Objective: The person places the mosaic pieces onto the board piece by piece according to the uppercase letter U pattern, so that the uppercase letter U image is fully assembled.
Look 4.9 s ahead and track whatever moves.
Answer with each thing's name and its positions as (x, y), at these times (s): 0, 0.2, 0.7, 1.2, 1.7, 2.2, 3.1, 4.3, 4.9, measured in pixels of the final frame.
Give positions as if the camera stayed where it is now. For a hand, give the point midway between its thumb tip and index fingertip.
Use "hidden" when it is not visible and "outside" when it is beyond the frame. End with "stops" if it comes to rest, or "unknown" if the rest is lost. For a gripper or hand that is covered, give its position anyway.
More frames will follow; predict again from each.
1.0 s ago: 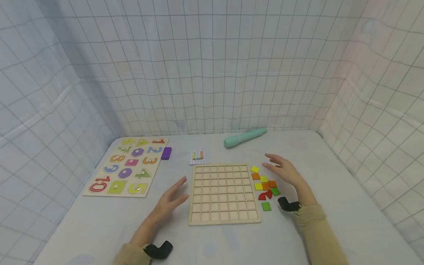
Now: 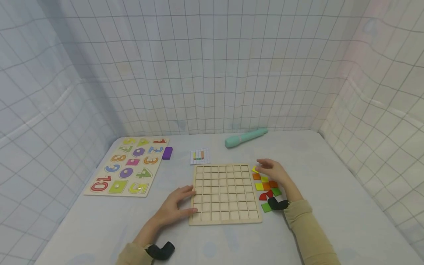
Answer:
yellow square tile: (255, 170) (255, 170) (255, 170) (256, 169) (255, 169) (256, 169) (256, 168) (257, 168) (239, 159)
right hand: (249, 165) (249, 166) (249, 167) (250, 168) (251, 168) (252, 168) (251, 168) (251, 167) (234, 159)

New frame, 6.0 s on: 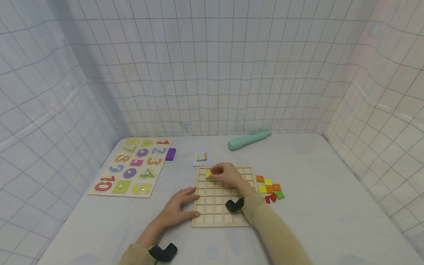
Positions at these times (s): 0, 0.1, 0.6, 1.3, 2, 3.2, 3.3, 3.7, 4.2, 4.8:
right hand: (203, 173) (203, 174) (203, 176) (204, 176) (237, 164) (261, 176) (261, 177) (261, 178) stops

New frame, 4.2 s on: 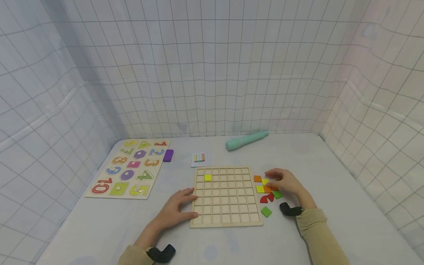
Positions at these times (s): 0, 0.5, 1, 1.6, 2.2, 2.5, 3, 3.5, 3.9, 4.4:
yellow square tile: (265, 181) (265, 181) (265, 181) (266, 180) (266, 179) (267, 178) (256, 171) (221, 174) (210, 177) (208, 182)
right hand: (258, 179) (257, 180) (257, 179) (259, 179) (260, 178) (260, 178) (249, 170) (215, 172) (203, 177) (201, 181)

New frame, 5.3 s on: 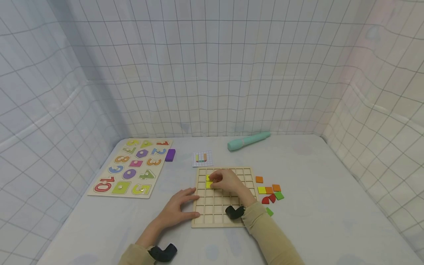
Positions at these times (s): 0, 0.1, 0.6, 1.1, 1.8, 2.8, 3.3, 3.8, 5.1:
right hand: (203, 182) (203, 181) (218, 170) (244, 166) (252, 176) (251, 184) (252, 186) stops

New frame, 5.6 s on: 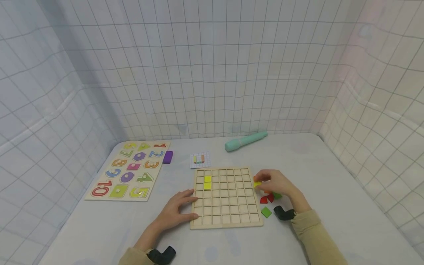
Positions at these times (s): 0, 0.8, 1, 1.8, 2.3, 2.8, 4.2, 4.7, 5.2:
yellow square tile: (258, 184) (216, 180) (210, 184) (206, 192) stops
right hand: (248, 184) (207, 180) (201, 183) (197, 191) (197, 192) (198, 191) (225, 175) (242, 181) (251, 188)

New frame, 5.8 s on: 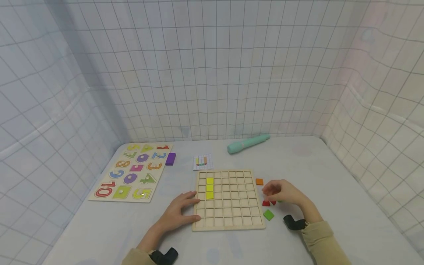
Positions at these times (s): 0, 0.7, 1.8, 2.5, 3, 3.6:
red quarter-circle tile: (266, 203) (266, 203) (266, 203) (267, 203) (261, 198) (221, 193)
right hand: (257, 195) (259, 198) (260, 202) (261, 203) (252, 194) (214, 188)

